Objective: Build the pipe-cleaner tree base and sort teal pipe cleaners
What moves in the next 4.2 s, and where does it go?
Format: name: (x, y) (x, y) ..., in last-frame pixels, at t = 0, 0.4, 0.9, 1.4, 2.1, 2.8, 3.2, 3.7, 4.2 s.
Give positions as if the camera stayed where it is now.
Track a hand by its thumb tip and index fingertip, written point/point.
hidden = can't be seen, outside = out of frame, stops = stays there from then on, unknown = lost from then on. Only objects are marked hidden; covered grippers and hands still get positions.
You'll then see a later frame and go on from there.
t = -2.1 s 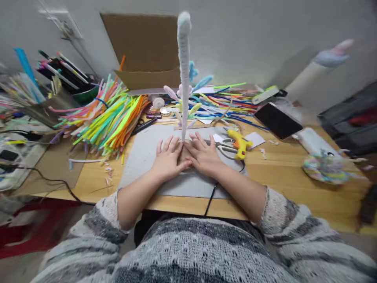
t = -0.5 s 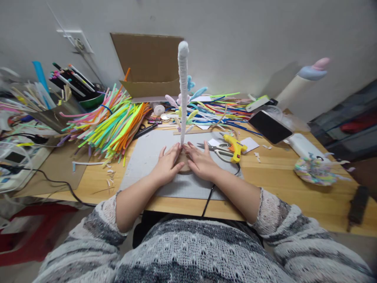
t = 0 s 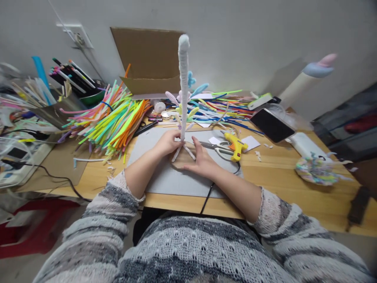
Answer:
left hand: (184, 142)/(184, 140) (184, 143)/(184, 141) (184, 142)/(183, 141) (184, 141)/(182, 140) (183, 141)/(182, 139) (183, 141)/(182, 140) (173, 141)/(176, 133) (184, 159)/(182, 144) (187, 158)/(183, 145)
right hand: (182, 168)/(192, 136) (182, 171)/(191, 136) (182, 171)/(189, 136) (182, 171)/(188, 137) (182, 166)/(190, 136) (191, 158)/(184, 144) (191, 159)/(184, 146) (192, 158)/(184, 146) (190, 158)/(184, 143)

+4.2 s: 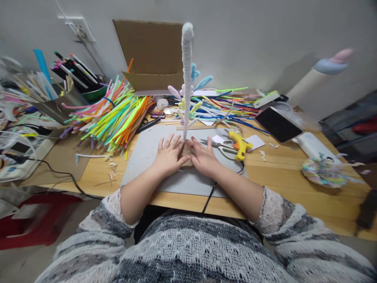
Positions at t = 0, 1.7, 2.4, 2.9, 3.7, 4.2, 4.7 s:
white pipe-cleaner flower tree on round cardboard base: (187, 106) (180, 105) (171, 109) (172, 112) (194, 118) stops
left hand: (189, 156)/(185, 143) (163, 128)/(179, 131) (171, 146)/(172, 138) (168, 155)/(174, 147) (172, 156)/(177, 147) (171, 155)/(184, 149) (173, 155)/(184, 151)
right hand: (193, 156)/(186, 141) (202, 160)/(204, 136) (201, 158)/(202, 135) (199, 158)/(196, 135) (196, 158)/(194, 133) (203, 164)/(189, 150) (202, 159)/(188, 152)

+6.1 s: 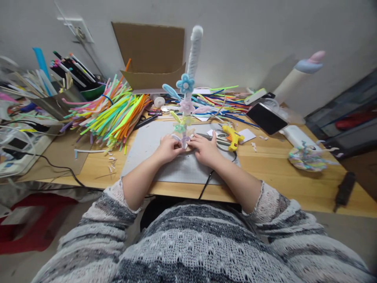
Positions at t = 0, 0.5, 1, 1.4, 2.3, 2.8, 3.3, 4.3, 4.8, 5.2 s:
left hand: (185, 150)/(182, 150) (183, 150)/(182, 150) (184, 149)/(182, 151) (184, 149)/(183, 150) (184, 148)/(183, 144) (185, 146)/(187, 146) (185, 146)/(184, 147) (171, 142)/(180, 140) (168, 142)/(178, 141) (168, 143)/(179, 140)

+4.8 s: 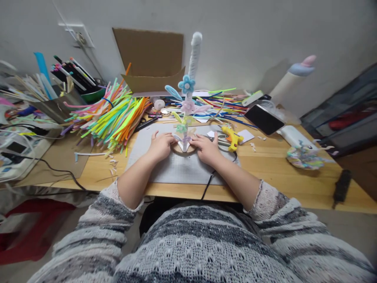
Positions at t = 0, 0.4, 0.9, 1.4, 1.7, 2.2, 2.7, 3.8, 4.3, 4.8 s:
left hand: (169, 143)/(179, 142) (169, 144)/(180, 140) (173, 145)/(181, 145) (171, 148)/(182, 149) (172, 148)/(183, 149) (175, 148)/(184, 147) (172, 150)/(183, 151) (172, 148)/(182, 148) (170, 142)/(175, 138) (172, 143)/(181, 141)
right hand: (200, 149)/(188, 143) (201, 147)/(188, 139) (198, 151)/(187, 145) (199, 149)/(187, 147) (198, 149)/(187, 148) (197, 152)/(186, 148) (196, 152)/(185, 151) (198, 148)/(188, 144) (199, 147)/(191, 138) (197, 145)/(188, 141)

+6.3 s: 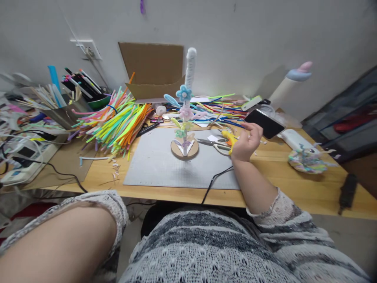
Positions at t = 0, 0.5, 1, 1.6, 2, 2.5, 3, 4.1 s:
small white paper card: (212, 138) (212, 138) (212, 138) (217, 129) (199, 147) (194, 153) stops
right hand: (245, 132)/(240, 126) (233, 131)/(227, 128) (209, 142)/(210, 139) (217, 129)/(217, 127) (201, 142)/(199, 136) (193, 153)/(194, 145) (192, 154)/(193, 149) (191, 153)/(193, 149)

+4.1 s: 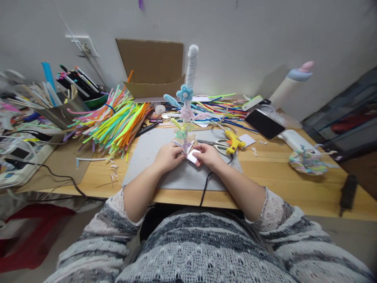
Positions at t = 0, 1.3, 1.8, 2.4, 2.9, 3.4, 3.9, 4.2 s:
small white paper card: (193, 156) (195, 151) (195, 150) (196, 149) (197, 147) (198, 146) (200, 144) (201, 142)
right hand: (191, 154)/(193, 149) (195, 149)/(196, 145) (196, 148)/(197, 143) (197, 147)/(198, 142) (198, 144)/(199, 140) (199, 143)/(200, 139) (200, 141)/(202, 137) (201, 140)/(205, 136)

